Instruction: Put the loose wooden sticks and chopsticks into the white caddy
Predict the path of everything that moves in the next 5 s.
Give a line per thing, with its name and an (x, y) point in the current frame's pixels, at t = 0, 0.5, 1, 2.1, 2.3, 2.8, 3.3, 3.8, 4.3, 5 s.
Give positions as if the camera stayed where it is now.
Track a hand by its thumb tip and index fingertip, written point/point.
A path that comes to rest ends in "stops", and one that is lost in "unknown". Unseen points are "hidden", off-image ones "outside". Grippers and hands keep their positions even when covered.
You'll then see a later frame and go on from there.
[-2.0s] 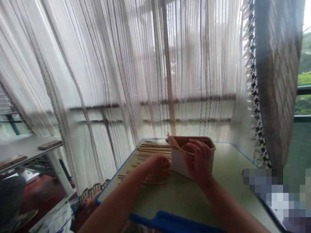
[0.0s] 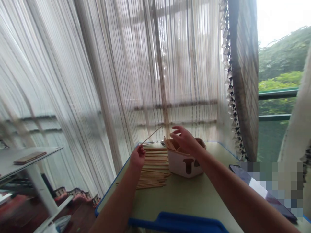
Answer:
wooden chopstick: (152, 135) (156, 133) (160, 134) (179, 128) (178, 130) (173, 140) hidden hidden hidden hidden
left hand: (140, 145)/(140, 145) (144, 145)/(144, 144) (150, 145)/(150, 144) (151, 148)/(153, 149) (154, 151)/(152, 147) (159, 161)/(160, 156) (155, 163)/(157, 163) (163, 169)/(164, 169) (167, 168)/(168, 170) (154, 148)/(157, 145)
right hand: (172, 134)/(172, 130) (168, 124)/(168, 122) (170, 120)/(169, 116) (181, 114)/(182, 112) (181, 114)/(181, 112) (168, 131)/(168, 133) (160, 133)/(159, 129) (169, 124)/(167, 125) stops

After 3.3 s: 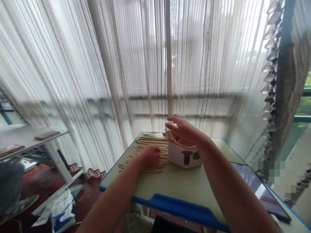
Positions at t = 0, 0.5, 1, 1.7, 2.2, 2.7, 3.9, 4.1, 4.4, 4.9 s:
wooden chopstick: hidden hidden hidden (153, 136) (147, 136) (147, 123) (171, 124) (195, 108) (208, 112) (181, 128)
left hand: (158, 155)/(160, 155) (166, 162)/(167, 162) (171, 161)/(171, 164) (159, 140)/(162, 138) (136, 132)/(135, 130) (143, 136)/(143, 136) (152, 136)/(154, 137) (153, 137)/(154, 139) (163, 147)/(159, 149) (167, 160)/(162, 159)
right hand: (166, 125)/(166, 121) (178, 117)/(177, 117) (181, 117)/(178, 118) (181, 116)/(179, 118) (184, 115)/(181, 118) (176, 124)/(176, 117) (188, 110)/(185, 114) (219, 99)/(218, 95) (221, 99)/(228, 89) (182, 119)/(183, 114)

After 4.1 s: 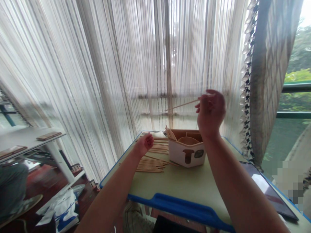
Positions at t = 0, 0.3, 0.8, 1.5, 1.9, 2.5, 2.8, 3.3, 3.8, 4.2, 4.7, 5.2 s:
wooden chopstick: (184, 105) (195, 109) (174, 124) hidden hidden hidden hidden hidden hidden hidden hidden hidden
wooden chopstick: hidden hidden hidden hidden hidden hidden hidden hidden (155, 146) (147, 134) (146, 130) (155, 127)
left hand: (150, 134)/(151, 136) (159, 142)/(156, 145) (163, 154)/(159, 154) (163, 146)/(161, 148) (141, 132)/(150, 133) (164, 147)/(162, 151) (164, 156)/(163, 156) (166, 161)/(166, 161) (164, 150)/(168, 148) (152, 135)/(153, 134) (136, 131)/(133, 132) (144, 132)/(144, 131)
right hand: (203, 97)/(203, 93) (204, 96)/(211, 88) (175, 115)/(176, 111) (173, 115)/(173, 113) (178, 110)/(176, 109) (191, 133)/(193, 127) (193, 137)/(194, 133) (196, 138)/(198, 140) (203, 138)/(204, 136) (202, 139)/(204, 136) (188, 112)/(185, 110) (166, 119)/(164, 119)

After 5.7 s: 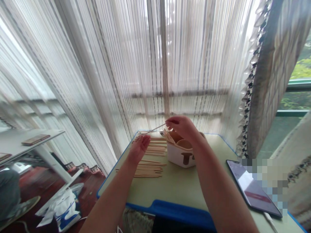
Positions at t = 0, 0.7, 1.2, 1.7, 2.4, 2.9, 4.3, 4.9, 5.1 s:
wooden chopstick: (155, 129) (185, 121) (172, 135) hidden hidden hidden hidden hidden hidden
wooden chopstick: hidden hidden hidden hidden (148, 139) (146, 142) (185, 117) (171, 135) hidden
left hand: (142, 136)/(143, 136) (145, 137)/(146, 139) (160, 162)/(163, 160) (158, 163)/(160, 163) (151, 143)/(151, 141) (134, 142)/(133, 142) (156, 146)/(156, 147) (161, 164)/(162, 161) (162, 167)/(163, 166)
right hand: (167, 123)/(167, 124) (198, 104)/(194, 106) (169, 126)/(167, 127) (172, 123)/(171, 125) (173, 122)/(172, 125) (171, 124)/(171, 126) (211, 105)/(203, 106) (170, 126)/(169, 128) (171, 132)/(168, 134)

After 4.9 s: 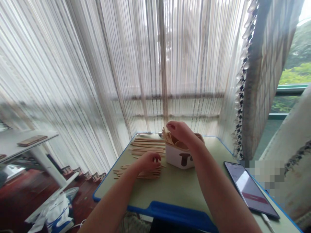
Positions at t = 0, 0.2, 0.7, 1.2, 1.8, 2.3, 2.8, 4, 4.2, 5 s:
wooden chopstick: hidden hidden hidden (150, 158) (136, 140) (145, 127) (157, 128) (176, 135) hidden hidden
left hand: (159, 164)/(161, 162) (160, 168)/(161, 166) (162, 165)/(163, 164) (165, 161)/(167, 161) (124, 136)/(122, 134) (130, 137)/(129, 136) (142, 138)/(143, 138) (158, 166)/(159, 166) (157, 165)/(159, 166) (151, 144)/(151, 140)
right hand: (169, 126)/(168, 129) (169, 132)/(167, 134) (171, 130)/(169, 131) (172, 128)/(170, 129) (173, 127)/(171, 128) (168, 125)/(167, 123) (172, 117)/(170, 117) (176, 121)/(173, 120) (171, 127)/(168, 128) (171, 129)/(165, 122)

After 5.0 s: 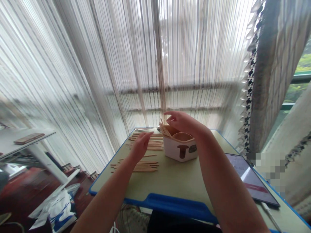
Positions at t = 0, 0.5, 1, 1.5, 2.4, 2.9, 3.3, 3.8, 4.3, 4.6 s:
wooden chopstick: (143, 134) (136, 126) (151, 122) (155, 124) (182, 113) (168, 128) hidden hidden hidden hidden
wooden chopstick: hidden hidden hidden hidden hidden hidden (147, 141) (141, 130) (149, 121) (155, 122)
left hand: (149, 138)/(149, 134) (122, 129)/(116, 129) (136, 131)/(136, 130) (142, 132)/(142, 131) (156, 156)/(157, 155) (155, 158)/(157, 160) (154, 145)/(155, 145) (127, 130)/(126, 130) (135, 132)/(135, 131) (141, 133)/(141, 131)
right hand: (170, 121)/(163, 114) (168, 122)/(162, 113) (162, 116)/(160, 112) (166, 113)/(167, 112) (189, 97)/(193, 89) (165, 123)/(164, 120) (170, 121)/(166, 117) (169, 115)/(167, 112) (162, 115)/(161, 117) (163, 112)/(166, 122)

